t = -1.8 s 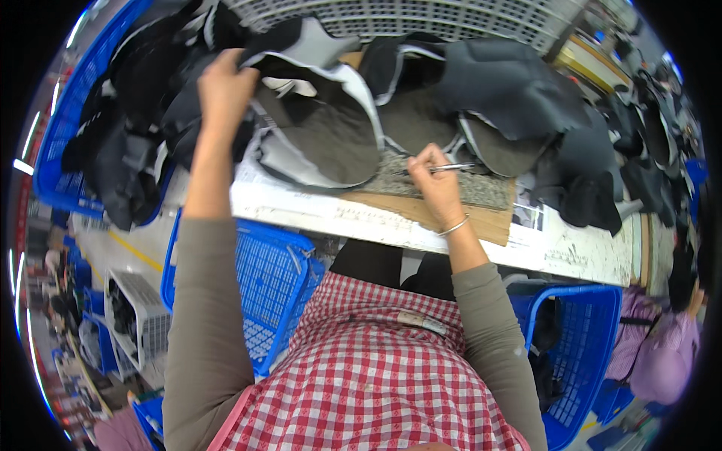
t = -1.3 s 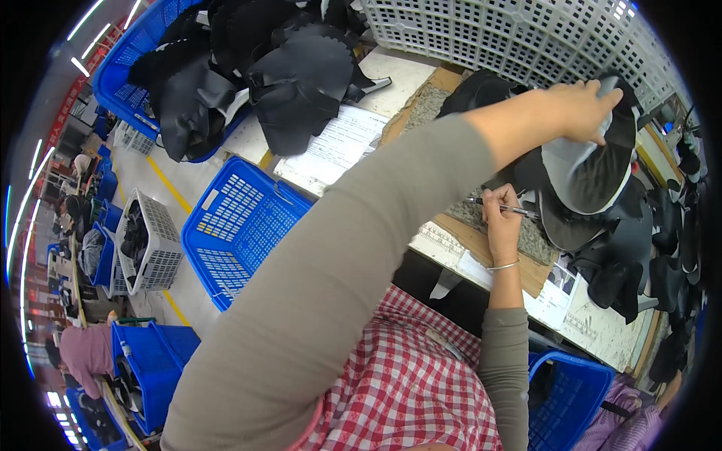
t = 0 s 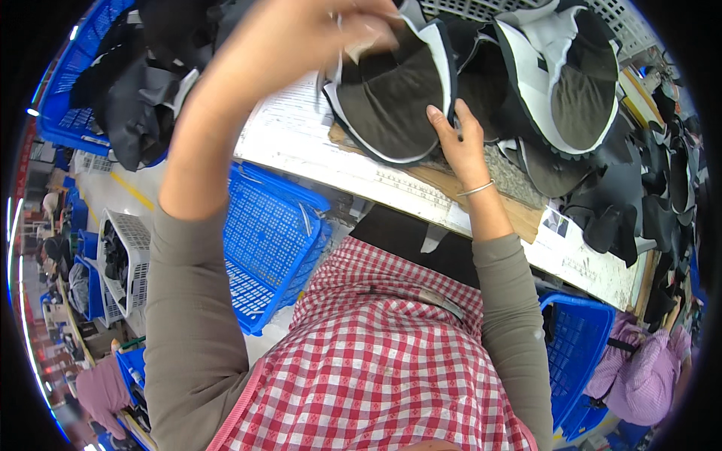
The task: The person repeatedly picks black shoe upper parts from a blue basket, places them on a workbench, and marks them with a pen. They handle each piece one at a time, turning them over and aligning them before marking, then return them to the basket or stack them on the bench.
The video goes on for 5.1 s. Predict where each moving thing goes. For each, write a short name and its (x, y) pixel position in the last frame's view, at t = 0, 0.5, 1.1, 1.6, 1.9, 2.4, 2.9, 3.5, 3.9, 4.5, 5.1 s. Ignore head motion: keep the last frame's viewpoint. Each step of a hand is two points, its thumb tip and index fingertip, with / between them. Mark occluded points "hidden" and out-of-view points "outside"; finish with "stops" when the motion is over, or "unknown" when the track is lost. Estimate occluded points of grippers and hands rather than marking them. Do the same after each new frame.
pen: (476, 145) (489, 156) (444, 117) (442, 120) (458, 119) (448, 124) (447, 125) (468, 124) (419, 119) (408, 116) (396, 109)
black shoe upper with white and olive lining: (389, 90) (391, 72) (374, 78) (370, 78) (374, 51) (359, 41) stops
black shoe upper with white and olive lining: hidden hidden hidden hidden (250, 61) (254, 39) (258, 50) (289, 40) (297, 100) (302, 105) (297, 101)
left hand: (376, 56)/(380, 31) (385, 111)/(395, 77) (396, 103)/(399, 90) (398, 104)/(400, 91) (399, 78)/(399, 64) (249, 25)/(222, 24) (248, 53)/(220, 49) (282, 66)/(282, 63) (350, 147)/(356, 102) (360, 149)/(363, 103) (330, 152)/(337, 130)
right hand: (430, 109)/(438, 105) (465, 131)/(452, 134) (412, 105)/(425, 116) (412, 108)/(424, 120) (431, 102)/(432, 110) (418, 103)/(412, 112) (418, 108)/(414, 116) (443, 99)/(429, 109) (380, 110)/(390, 113) (369, 114)/(384, 121) (371, 91)/(380, 91)

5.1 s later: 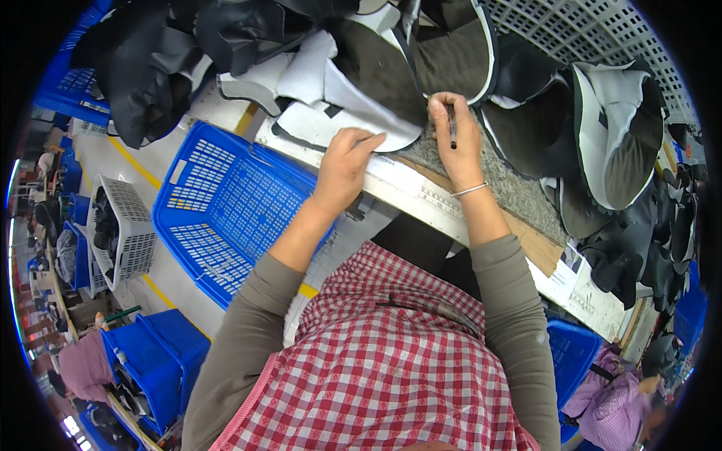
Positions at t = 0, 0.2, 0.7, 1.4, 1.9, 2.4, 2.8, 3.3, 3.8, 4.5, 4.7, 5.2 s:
pen: (452, 124) (439, 108) (465, 119) (487, 133) (549, 85) (519, 179) (498, 166) (500, 166) (512, 187) (512, 195) (518, 200) (531, 202)
black shoe upper with white and olive lining: (338, 90) (335, 91) (374, 108) (401, 124) (515, 62) (447, 76) stops
black shoe upper with white and olive lining: (254, 32) (254, 32) (288, 27) (323, 19) (441, 47) (405, 112) (405, 116) (404, 118) (403, 104) outside (595, 89) (569, 104)
left hand: (371, 156)/(385, 134) (348, 165)/(358, 149) (213, 65)/(211, 73) outside/(218, 10) (382, 66)/(391, 72) (444, 154)/(454, 123) (444, 140)/(454, 117) (444, 146)/(454, 118) (363, 97)/(337, 73) unknown
right hand: (431, 100)/(437, 100) (398, 95)/(419, 90) (453, 119)/(455, 92) (479, 122)/(480, 99) (533, 66)/(552, 59) (486, 155)/(477, 162) (463, 151)/(473, 160) (468, 151)/(477, 163) (490, 158)/(476, 159) (493, 171)/(477, 174) (495, 171)/(482, 174) (513, 178)/(501, 179)

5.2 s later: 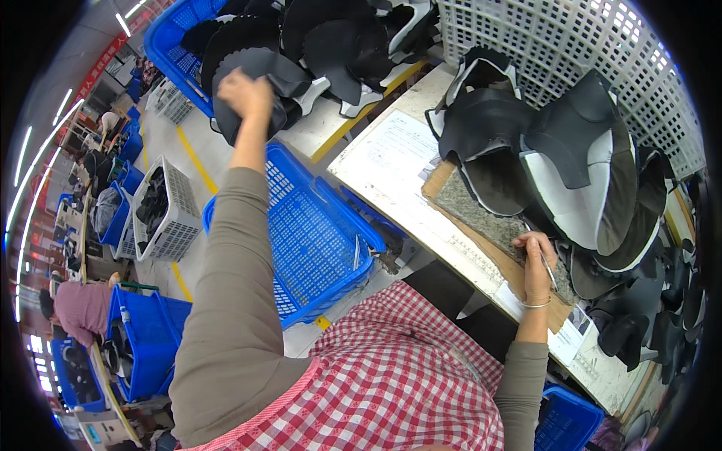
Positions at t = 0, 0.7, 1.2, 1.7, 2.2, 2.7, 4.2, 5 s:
pen: (544, 259) (548, 266) (493, 217) (483, 207) (495, 207) (507, 220) (531, 180) (461, 195)
black shoe upper with white and olive lining: (262, 92) (289, 116) (419, 155) (422, 161) (421, 157) (345, 73) (472, 100) (472, 100)
black shoe upper with white and olive lining: hidden hidden hidden hidden hidden hidden (346, 66) (372, 142)
left hand: (267, 78)/(245, 69) (299, 109)/(294, 106) (424, 196)/(438, 175) (438, 207)/(453, 178) (431, 194)/(436, 161) (337, 113)/(340, 110) (337, 61)/(325, 61) (384, 193)/(393, 182)
right hand: (529, 237)/(520, 238) (532, 233)/(523, 235) (468, 197)/(469, 194) (455, 192)/(465, 201) (467, 192)/(474, 203) (479, 204)/(485, 214) (510, 162)/(503, 160) (428, 184)/(435, 186)

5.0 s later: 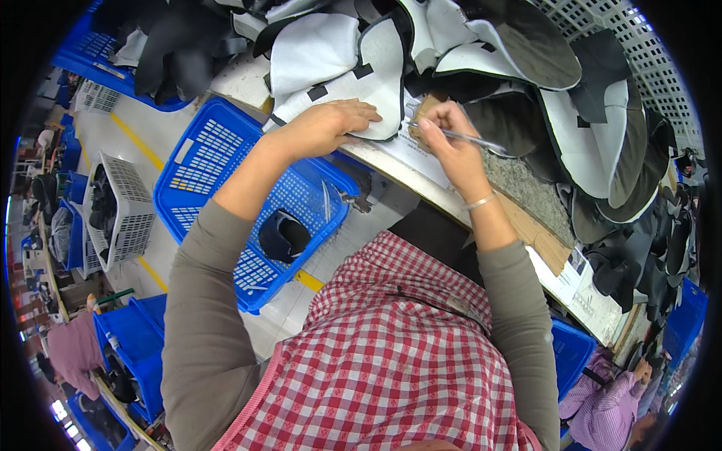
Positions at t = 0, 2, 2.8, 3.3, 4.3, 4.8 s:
pen: (460, 136) (437, 123) (670, 127) (543, 206) (597, 61) hidden
black shoe upper with white and olive lining: (336, 77) (343, 78) (479, 31) (432, 56) (566, 47) (609, 118)
black shoe upper with white and olive lining: hidden (183, 40) outside outside outside outside
left hand: (358, 137)/(368, 122) (329, 15)/(319, 4) unknown
right hand: (419, 124)/(426, 125) (412, 96)/(416, 92) (614, 34)/(603, 20) (511, 142)/(525, 135) (552, 4)/(553, 17) unknown

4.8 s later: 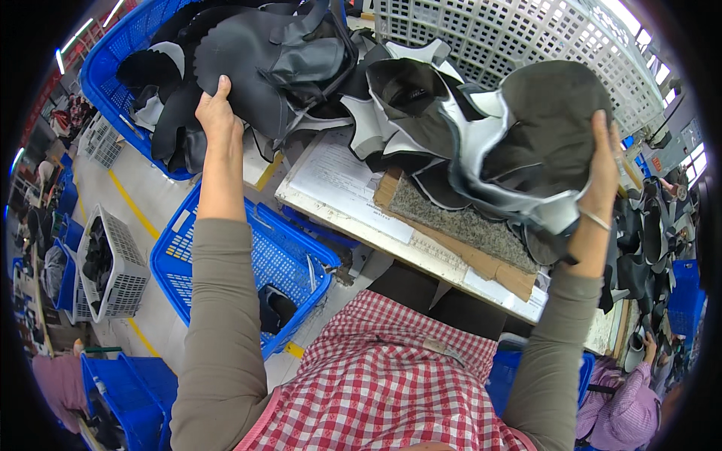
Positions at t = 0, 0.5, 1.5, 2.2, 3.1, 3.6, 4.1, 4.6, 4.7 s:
pen: hidden hidden (614, 310) (402, 216) (432, 215) (396, 234) (464, 210) (458, 203) (422, 211)
black shoe upper with white and olive lining: (530, 147) (582, 196) (639, 281) hidden hidden hidden hidden hidden hidden
black shoe upper with white and olive lining: (276, 68) (314, 78) (315, 161) (341, 178) (347, 180) (336, 171) (401, 74) (455, 98) (455, 98)
left hand: (228, 71)/(229, 70) (268, 77)/(268, 70) (339, 193)/(337, 183) (363, 212)/(356, 191) (351, 213)/(347, 194) (284, 169)/(288, 145) (299, 17)/outside (285, 110)/(256, 96) (294, 98)/(272, 78)

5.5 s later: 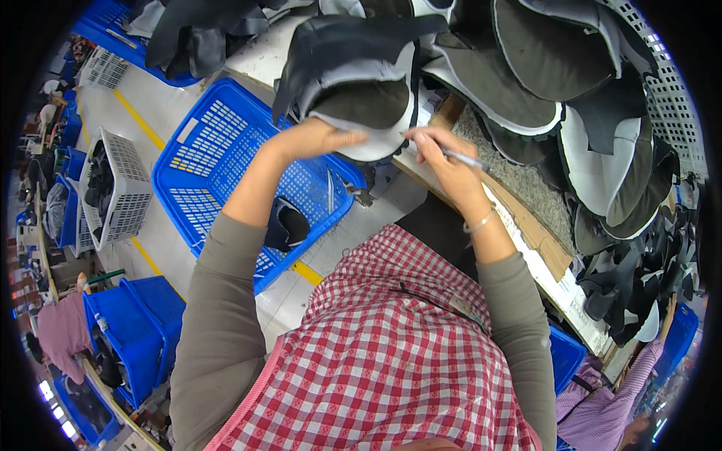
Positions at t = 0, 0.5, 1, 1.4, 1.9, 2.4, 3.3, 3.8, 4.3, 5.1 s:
pen: (453, 154) (434, 131) (437, 133) (448, 154) (442, 159) (448, 156) (479, 175) (458, 156) (426, 120) (425, 147)
black shoe upper with white and olive lining: (355, 88) (350, 84) (351, 84) (351, 90) (304, 56) (661, 139) (647, 177) stops
black shoe upper with white and olive lining: hidden hidden hidden hidden hidden hidden outside (345, 76) (343, 89) (363, 81)
left hand: (372, 145)/(369, 115) (384, 125)/(381, 94) (387, 125)/(383, 94) (329, 81)/(331, 32) (197, 18)/(197, 3) unknown
right hand: (421, 137)/(409, 136) (404, 122)/(416, 129) (406, 124)/(415, 130) (424, 145)/(419, 148) (415, 151)/(410, 151) (427, 150)/(420, 149) (456, 164)/(448, 165) (432, 144)/(425, 147) (396, 111)/(407, 118) (392, 125)/(386, 112)

